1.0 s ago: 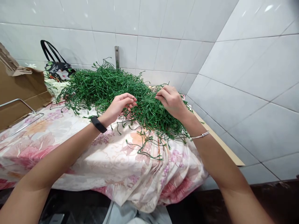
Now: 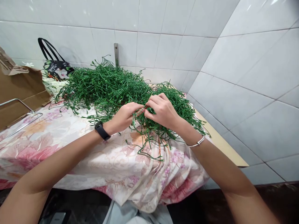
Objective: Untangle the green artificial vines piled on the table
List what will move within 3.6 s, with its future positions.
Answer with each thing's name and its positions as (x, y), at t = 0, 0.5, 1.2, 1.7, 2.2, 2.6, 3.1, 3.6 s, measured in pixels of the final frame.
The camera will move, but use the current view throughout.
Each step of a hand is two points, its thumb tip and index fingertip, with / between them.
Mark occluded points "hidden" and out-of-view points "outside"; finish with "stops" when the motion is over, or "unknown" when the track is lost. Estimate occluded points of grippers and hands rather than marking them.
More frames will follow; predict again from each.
green artificial vine sprig: (139, 114) (132, 109) (130, 113) (131, 113) (127, 106) (115, 96) (121, 92) (162, 75)
left hand: (143, 111)/(146, 110) (141, 103)/(142, 103) (141, 101)/(143, 106) (145, 106)/(142, 114) (137, 98)/(140, 96) (125, 87)/(129, 88) (116, 82)/(118, 80) (123, 86)/(122, 94)
right hand: (145, 108)/(147, 109) (146, 105)/(146, 107) (145, 108)/(144, 109) (155, 100)/(155, 103) (163, 93)/(171, 80) (154, 100)/(155, 99) (154, 95)/(153, 99) (185, 74)/(176, 82)

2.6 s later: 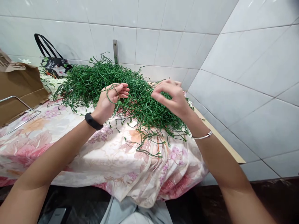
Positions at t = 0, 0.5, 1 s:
green artificial vine sprig: (114, 93) (119, 89) (161, 72)
left hand: (124, 84)/(128, 85) (115, 79)/(117, 77) (122, 83)/(121, 92)
right hand: (153, 97)/(154, 97) (153, 92)/(152, 96) (185, 70)/(175, 79)

